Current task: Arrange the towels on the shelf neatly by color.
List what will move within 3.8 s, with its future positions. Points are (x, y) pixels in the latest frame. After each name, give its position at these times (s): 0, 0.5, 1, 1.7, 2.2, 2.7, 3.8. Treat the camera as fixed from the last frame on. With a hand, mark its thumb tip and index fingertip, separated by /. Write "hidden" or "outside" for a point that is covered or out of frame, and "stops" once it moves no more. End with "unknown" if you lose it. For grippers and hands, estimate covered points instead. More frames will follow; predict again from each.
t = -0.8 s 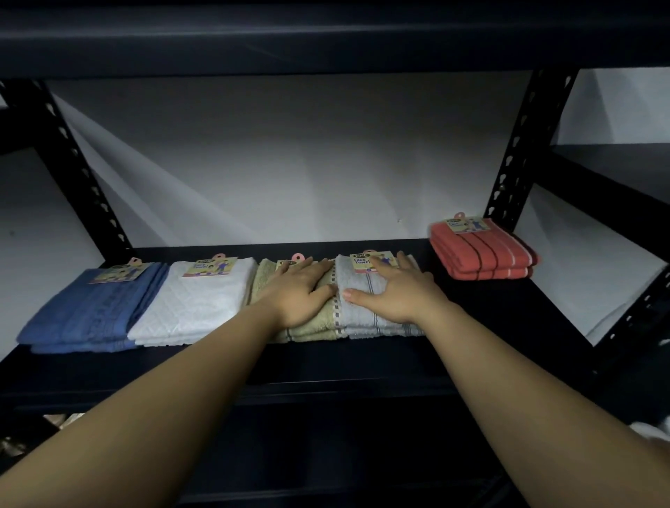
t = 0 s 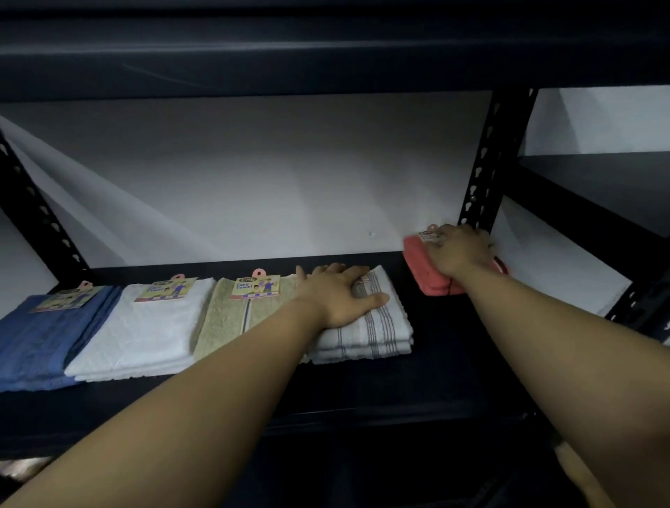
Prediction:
coral red striped folded towel: (452, 263) (448, 284) (449, 309) (450, 314) (449, 316) (455, 314) (455, 314)
left hand: (388, 293)/(368, 266) (385, 294)/(368, 266) (386, 295)/(368, 267) (385, 296)/(368, 268) (389, 302)/(374, 274) (361, 284)/(341, 261) (187, 325)/(189, 298)
right hand: (429, 240)/(436, 234) (410, 275)/(434, 249) (403, 296)/(432, 269) (411, 308)/(436, 276) (410, 306)/(433, 275) (385, 294)/(393, 259) (251, 342)/(272, 303)

